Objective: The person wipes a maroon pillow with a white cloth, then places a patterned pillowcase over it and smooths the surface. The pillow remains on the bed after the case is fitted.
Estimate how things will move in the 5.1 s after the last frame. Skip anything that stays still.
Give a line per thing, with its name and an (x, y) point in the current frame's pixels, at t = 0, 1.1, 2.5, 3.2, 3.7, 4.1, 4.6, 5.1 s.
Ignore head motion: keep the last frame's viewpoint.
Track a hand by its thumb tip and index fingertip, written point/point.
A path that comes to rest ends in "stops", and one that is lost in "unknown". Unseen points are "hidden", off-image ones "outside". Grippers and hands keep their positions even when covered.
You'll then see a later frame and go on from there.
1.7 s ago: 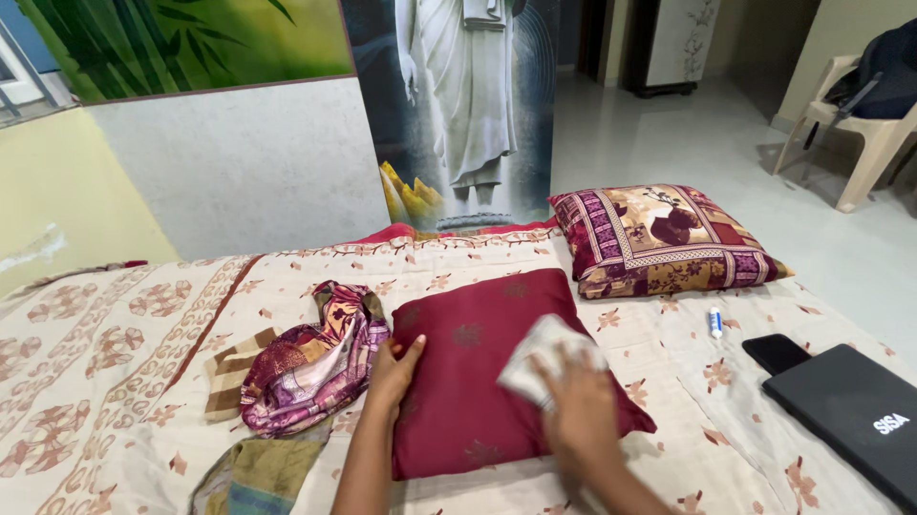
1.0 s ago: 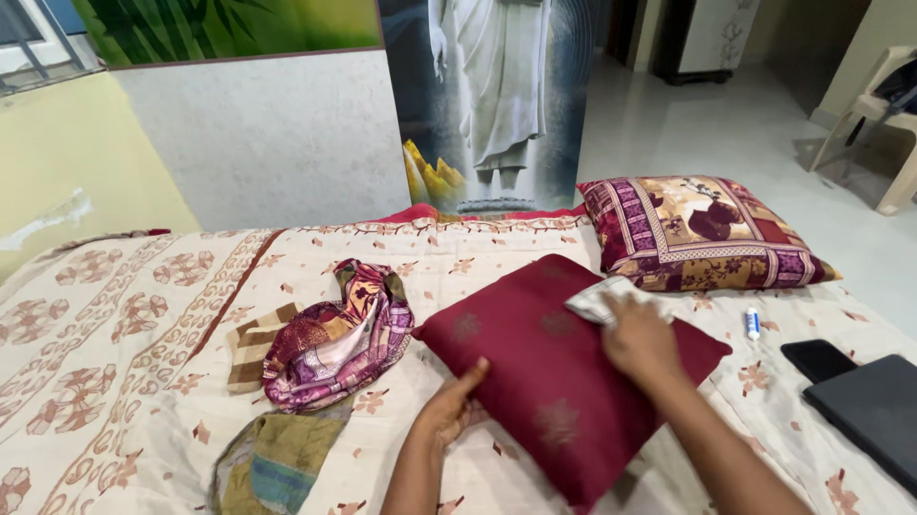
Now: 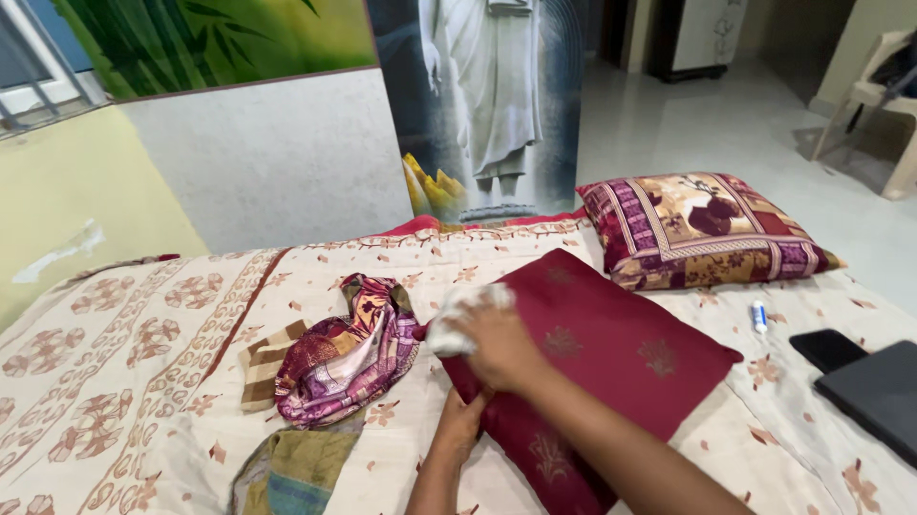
maroon pillow: (585, 365) (576, 374) (599, 373) (592, 400) (594, 393) (585, 400) (600, 390) (593, 373)
white checked cloth: (466, 318) (548, 385) (752, 380) (665, 316) (498, 345) (624, 296) (509, 369) (691, 352)
left hand: (493, 385)/(490, 369) (479, 380)/(463, 363) (470, 392)/(483, 389) (504, 356)/(485, 363) (497, 371)/(489, 356) (511, 371)/(497, 356) (483, 372)/(485, 354) (521, 396)/(512, 382)
right hand: (481, 353)/(452, 323) (585, 429)/(538, 388) (756, 371)/(738, 383) (683, 340)/(694, 322) (530, 365)/(491, 351) (642, 312)/(624, 284) (537, 410)/(498, 382) (711, 396)/(697, 347)

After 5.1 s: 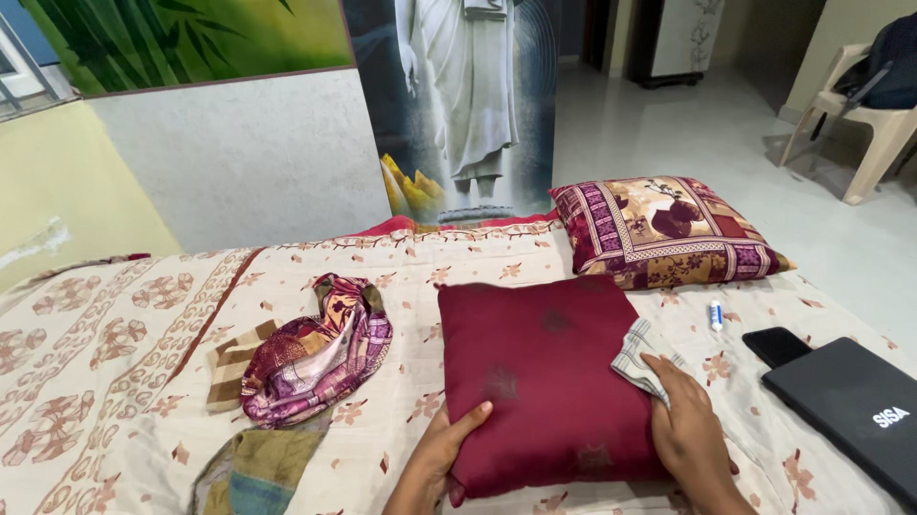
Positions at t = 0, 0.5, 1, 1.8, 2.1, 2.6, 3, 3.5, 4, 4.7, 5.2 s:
maroon pillow: (556, 383) (541, 370) (552, 369) (516, 363) (534, 393) (535, 387) (539, 393) (521, 393) (544, 396) (531, 390) (519, 382)
white checked cloth: (645, 360) (504, 394) (681, 381) (689, 413) (714, 369) (522, 350) (433, 376) (543, 298) (437, 386) (468, 417) (597, 367)
left hand: (485, 406)/(480, 394) (456, 387)/(462, 381) (571, 449)/(559, 373) (397, 354)/(390, 362) (416, 375)/(444, 388) (440, 373)/(425, 362) (435, 381)/(421, 359) (442, 378)/(423, 356) (417, 377)/(426, 367) (451, 432)/(442, 402) (433, 425)/(412, 414)
right hand: (664, 403)/(650, 356) (521, 440)/(489, 400) (689, 407)/(690, 378) (720, 399)/(704, 414) (725, 363)/(714, 369) (519, 386)/(524, 329) (457, 395)/(431, 366) (550, 313)/(565, 294) (481, 392)/(439, 378) (509, 457)/(474, 396) (628, 398)/(622, 367)

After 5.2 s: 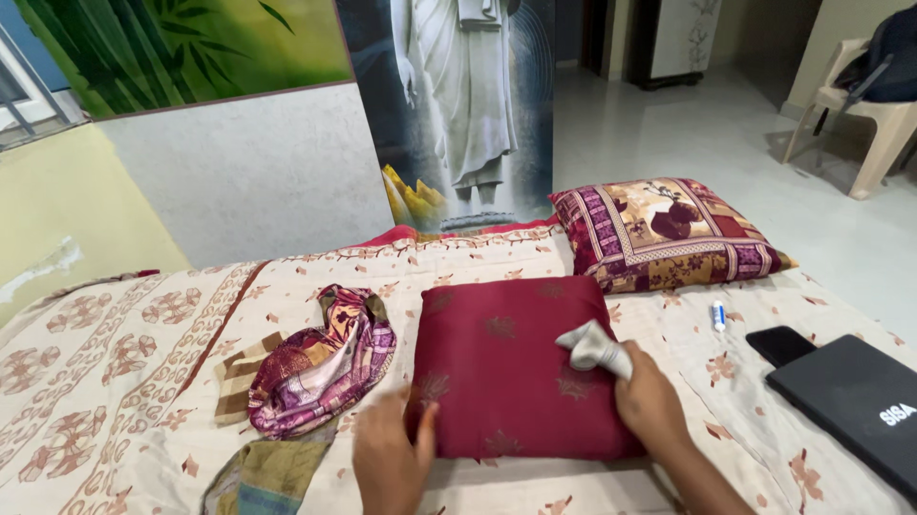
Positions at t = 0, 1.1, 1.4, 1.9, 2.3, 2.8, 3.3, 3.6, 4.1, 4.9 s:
maroon pillow: (519, 369) (532, 388) (525, 393) (533, 388) (513, 395) (544, 384) (535, 391) (532, 386) (520, 391) (532, 387)
white checked cloth: (596, 351) (736, 331) (572, 350) (460, 373) (544, 294) (399, 375) (479, 328) (468, 322) (550, 299) (509, 382)
left hand: (435, 415)/(414, 406) (432, 397)/(425, 386) (433, 359)/(416, 361) (436, 373)/(412, 354) (435, 374)/(413, 356) (426, 376)/(422, 359) (438, 376)/(422, 358) (436, 376)/(419, 356) (438, 375)/(422, 356) (436, 407)/(421, 392)
right hand: (628, 380)/(622, 349) (728, 350)/(734, 351) (592, 388)/(592, 335) (487, 366)/(460, 344) (562, 308)/(564, 289) (419, 386)/(385, 375) (476, 331)/(491, 272) (453, 364)/(427, 335) (568, 309)/(551, 287) (546, 413)/(502, 393)

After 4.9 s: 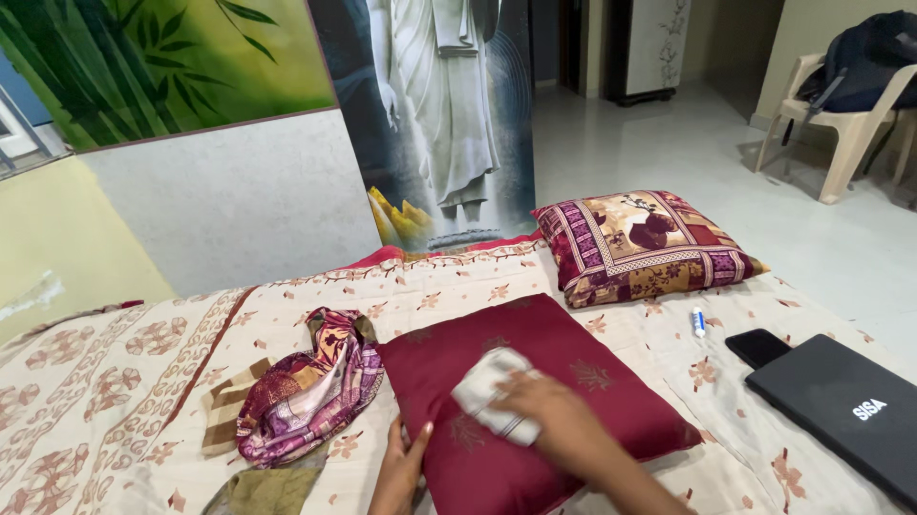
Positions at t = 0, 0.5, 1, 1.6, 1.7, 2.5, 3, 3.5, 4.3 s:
maroon pillow: (523, 398) (516, 390) (509, 380) (504, 329) (541, 374) (542, 394) (530, 395) (553, 394) (542, 399)
white checked cloth: (499, 393) (578, 402) (634, 392) (686, 386) (692, 381) (519, 333) (526, 312) (434, 344) (526, 337)
left hand: (428, 423)/(413, 408) (419, 414)/(394, 381) (491, 421)/(499, 375) (386, 353)/(391, 372) (418, 377)/(423, 393) (456, 382)/(431, 379) (454, 386)/(433, 374) (452, 391)/(439, 376) (434, 391)/(433, 379)
right hand: (536, 422)/(492, 404) (593, 459)/(565, 399) (636, 410)/(643, 396) (700, 400)/(689, 407) (693, 406)/(684, 409) (530, 364)/(513, 337) (561, 322)/(539, 302) (465, 363)/(434, 339) (519, 380)/(520, 319)

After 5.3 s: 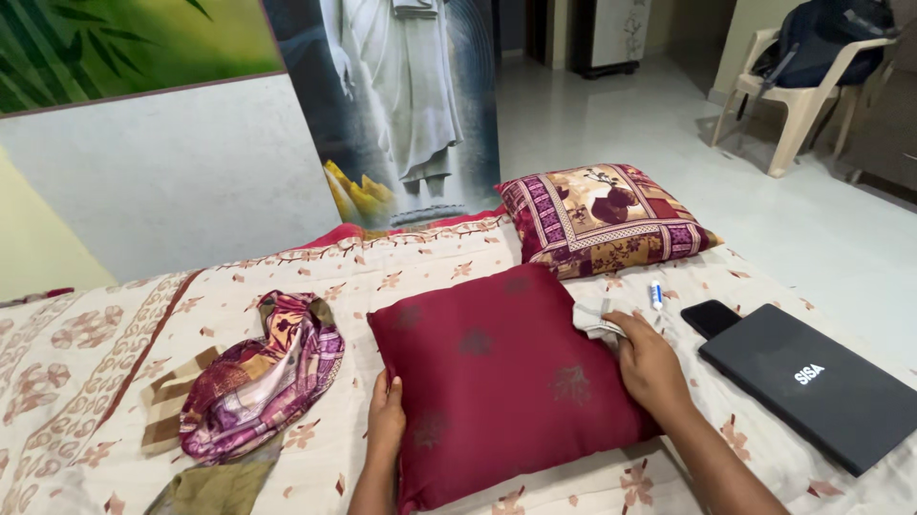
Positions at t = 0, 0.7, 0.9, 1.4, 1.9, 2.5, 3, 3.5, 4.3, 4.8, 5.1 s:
maroon pillow: (509, 383) (610, 304) (748, 318) (768, 343) (564, 337) (473, 374) stops
white checked cloth: (599, 319) hidden hidden hidden hidden (630, 345) stops
purple patterned pillowcase: (265, 383) (265, 383) (265, 383) (265, 383) (265, 383) (265, 383) (263, 375) (267, 382) (275, 407) (230, 270) (318, 357)
left hand: (399, 372)/(404, 360) (473, 325)/(494, 335) (579, 309)/(598, 317) (599, 333)/(621, 335) (453, 343)/(460, 337) (383, 401)/(368, 404) (286, 397)/(266, 374) (232, 319)/(249, 322) (156, 399)/(156, 361) (48, 323)/(54, 280) (210, 417)/(238, 384)
right hand: (628, 341)/(612, 319) (700, 327)/(717, 305) (707, 326)/(725, 305) (673, 317)/(686, 297) (645, 288)/(642, 280) (434, 338)/(454, 300) (448, 344)/(460, 307) (453, 347)/(459, 311) (395, 298)/(377, 295) (387, 151)/(384, 147) (453, 339)/(440, 312)

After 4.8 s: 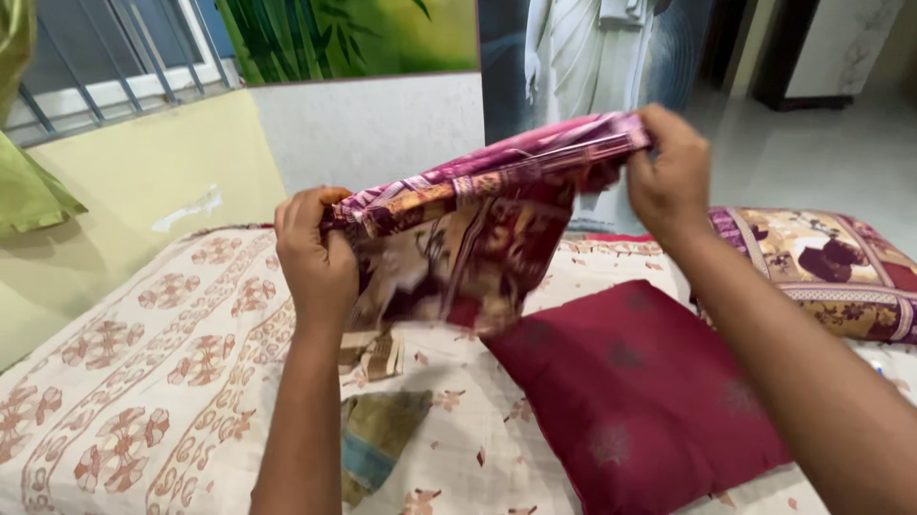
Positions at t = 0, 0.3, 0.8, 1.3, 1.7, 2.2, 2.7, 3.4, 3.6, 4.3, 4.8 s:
maroon pillow: (648, 393) (648, 393) (667, 391) (715, 389) (717, 401) (712, 432) (764, 446) (737, 458) (736, 459) (646, 426) (650, 417)
purple patterned pillowcase: (466, 229) (498, 328) (492, 341) (492, 341) (492, 341) (492, 341) (492, 341) (498, 355) (507, 364) (467, 338) (467, 317)
left hand: (329, 238)/(342, 205) (399, 351)/(425, 330) (576, 410)/(556, 425) (641, 427)/(591, 361) (556, 347)/(555, 347) (589, 427)/(574, 409) (619, 356)/(628, 337) (571, 456)/(579, 435) (566, 398)/(564, 394) (492, 379)/(489, 353) (488, 357)/(490, 317)
right hand: (631, 147)/(627, 142) (627, 352)/(616, 321) (721, 337)/(745, 339) (811, 391)/(828, 406) (837, 412)/(836, 406) (820, 407)/(851, 388) (765, 362)/(780, 302) (641, 366)/(636, 375) (643, 364)/(637, 373) (548, 311)/(551, 308) (526, 338)/(532, 336)

